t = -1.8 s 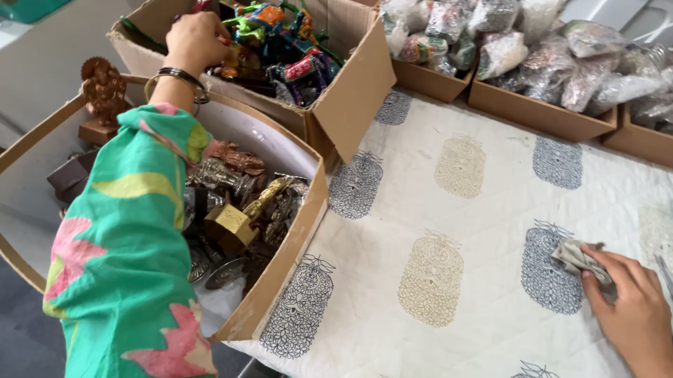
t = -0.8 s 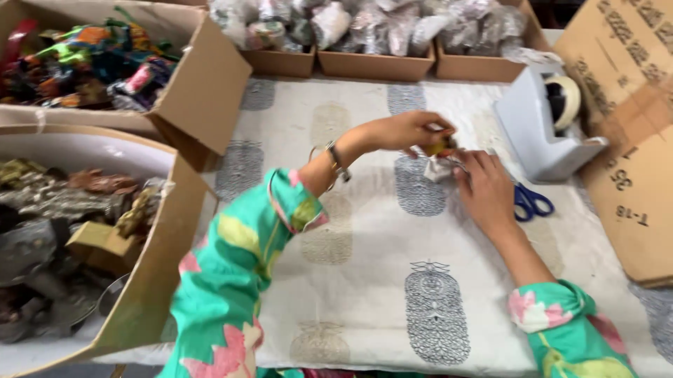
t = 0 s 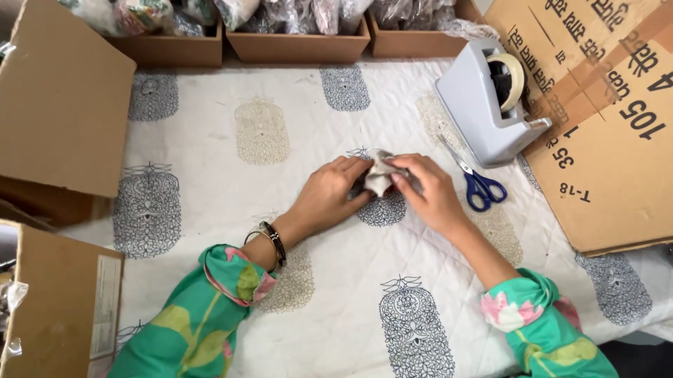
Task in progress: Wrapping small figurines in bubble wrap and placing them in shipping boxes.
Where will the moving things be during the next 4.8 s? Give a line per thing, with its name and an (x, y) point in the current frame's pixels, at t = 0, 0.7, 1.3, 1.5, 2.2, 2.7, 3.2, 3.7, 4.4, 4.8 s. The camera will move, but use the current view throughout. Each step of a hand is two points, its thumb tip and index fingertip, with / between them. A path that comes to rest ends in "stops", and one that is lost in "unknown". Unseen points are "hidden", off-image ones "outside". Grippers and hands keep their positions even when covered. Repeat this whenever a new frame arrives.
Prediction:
crumpled off-white wiping cloth: (382, 174) (397, 179) (396, 181) (406, 186) (404, 177) (399, 175) (408, 176) (409, 164) (410, 160) (408, 178)
left hand: (365, 196)/(367, 168) (361, 191)/(366, 161) (369, 194)/(372, 165) (370, 194)/(370, 169) (379, 195)/(368, 172) (373, 187)/(366, 180) (171, 86)/(178, 84) (153, 99)/(140, 106) (365, 202)/(371, 166) (366, 201)/(365, 174)
right hand: (397, 177)/(393, 162) (407, 182)/(395, 175) (400, 179)/(392, 162) (408, 184)/(393, 174) (404, 180)/(403, 162) (404, 177)/(406, 163) (407, 170)/(407, 157) (415, 165)/(400, 156) (420, 165)/(408, 148) (416, 178)/(402, 172)

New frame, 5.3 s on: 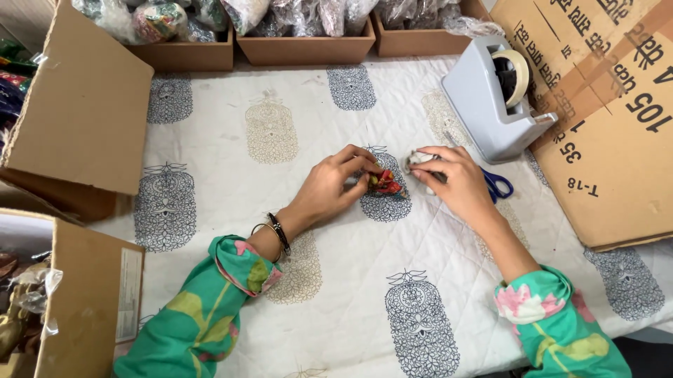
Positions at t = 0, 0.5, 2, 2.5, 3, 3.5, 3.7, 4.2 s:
crumpled off-white wiping cloth: (420, 165) (415, 173) (426, 177) (432, 176) (414, 167) (398, 177) (419, 173) (405, 174)
left hand: (363, 179)/(375, 171) (383, 201)/(377, 176) (375, 191)/(378, 165) stops
right hand: (418, 175)/(417, 167) (423, 178)/(410, 171) (412, 175)/(413, 167) (418, 174)/(409, 165) (413, 178)/(398, 166) (407, 183)/(393, 172) (419, 175)/(407, 167) (407, 182)/(393, 172)

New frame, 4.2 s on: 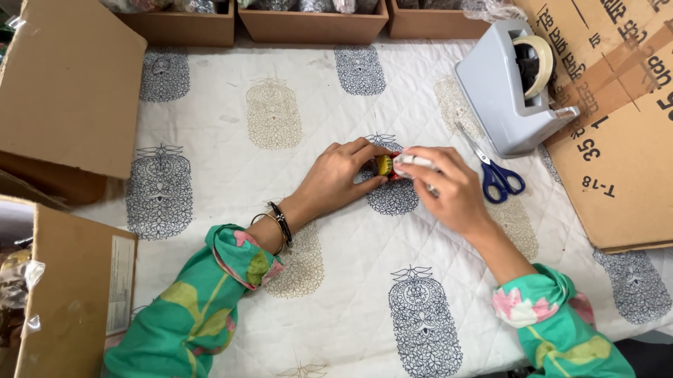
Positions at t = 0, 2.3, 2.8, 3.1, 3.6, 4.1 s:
crumpled off-white wiping cloth: (414, 165) (429, 173) (419, 174) (415, 175) (425, 158) (412, 168)
right hand: (416, 173)/(402, 162) (428, 173)/(418, 164) (420, 179)/(410, 168) (423, 174)/(409, 161) (426, 160)/(418, 143) (419, 171)/(407, 157)

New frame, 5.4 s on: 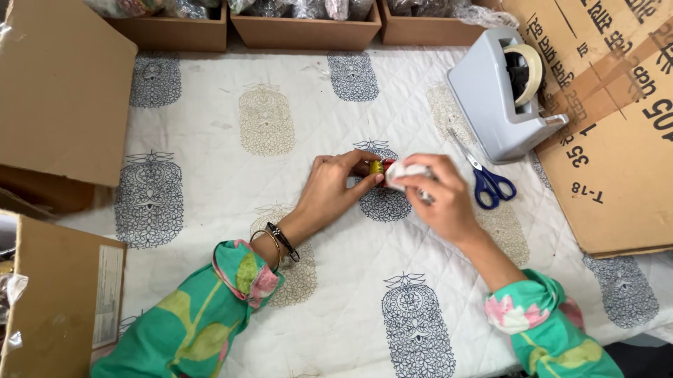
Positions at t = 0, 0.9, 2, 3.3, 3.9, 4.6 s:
small red and yellow painted figurine: (380, 170) (376, 168) (386, 179) (384, 179) (389, 179) (384, 186)
crumpled off-white wiping cloth: (407, 175) (415, 170) (416, 176) (421, 178) (408, 169) (412, 186)
left hand: (380, 179)/(377, 161) (369, 180)/(372, 156) (381, 196)/(380, 163) (378, 192)/(380, 155) (379, 196)/(381, 167) (377, 192)/(385, 175)
right hand: (407, 184)/(397, 180) (415, 175)/(405, 169) (415, 181)/(413, 180) (406, 174)/(410, 168) (411, 170)/(407, 158) (395, 194)/(399, 178)

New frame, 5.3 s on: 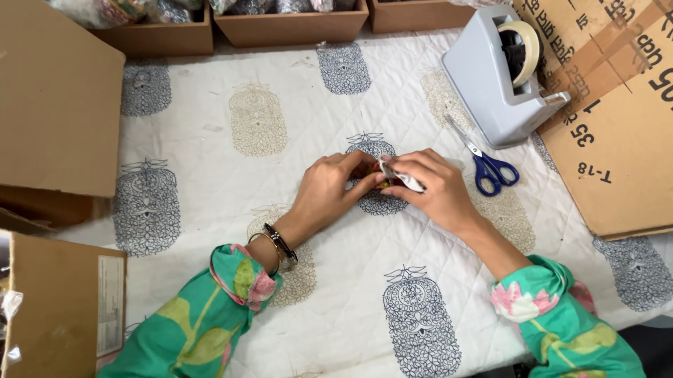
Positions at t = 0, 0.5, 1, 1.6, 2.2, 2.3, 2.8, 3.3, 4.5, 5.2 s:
small red and yellow painted figurine: (379, 176) (377, 170) (379, 167) (378, 170) (387, 171) (386, 174) (386, 175) (380, 166) (386, 173) (380, 160)
crumpled off-white wiping cloth: (403, 176) (391, 160) (402, 170) (401, 170) (408, 165) (406, 160) (413, 169) (395, 181) (407, 167) (431, 155)
left hand: (380, 178)/(370, 168) (379, 185)/(369, 158) (372, 181)/(374, 152) (376, 184)/(373, 153) (376, 186)/(375, 157) (378, 190)/(377, 159) (380, 190)/(379, 160) (377, 187)/(375, 159) (378, 189)/(374, 160) (367, 174)/(363, 147)
right hand: (388, 192)/(392, 167) (393, 181)/(388, 159) (403, 173)/(395, 155) (410, 170)/(392, 166) (404, 168)/(402, 156) (399, 168)/(399, 154) (404, 168)/(406, 147) (391, 186)/(387, 176) (401, 165)/(396, 156) (421, 148)/(423, 130)

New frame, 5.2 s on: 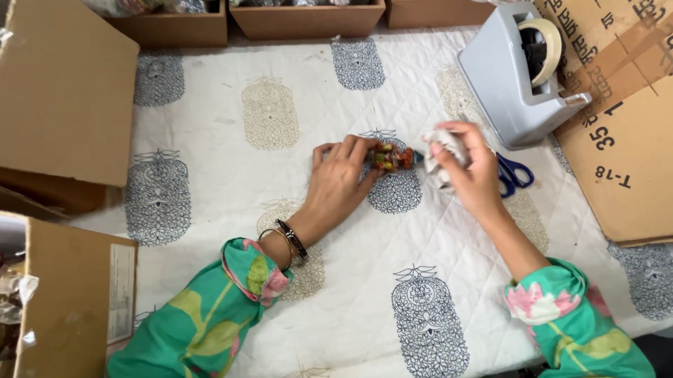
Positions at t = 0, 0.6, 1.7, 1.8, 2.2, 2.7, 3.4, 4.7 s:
small red and yellow painted figurine: (392, 159) (393, 165) (385, 171) (386, 170) (385, 167) (383, 170) (390, 166) (398, 177)
crumpled off-white wiping cloth: (444, 155) (435, 159) (415, 171) (417, 171) (427, 172) (421, 179) (426, 170) (427, 169)
left hand: (378, 173)/(375, 145) (392, 184)/(393, 154) (387, 186)/(387, 160) (390, 185)/(389, 162) (387, 188)/(381, 144) (395, 190)/(383, 158) (377, 158)/(376, 153) (389, 195)/(393, 164)
right hand: (434, 148)/(436, 130) (424, 158)/(419, 142) (407, 184)/(404, 157) (409, 180)/(407, 160) (413, 176)/(426, 169) (408, 187)/(411, 174) (411, 178)/(417, 166) (418, 173)/(422, 161)

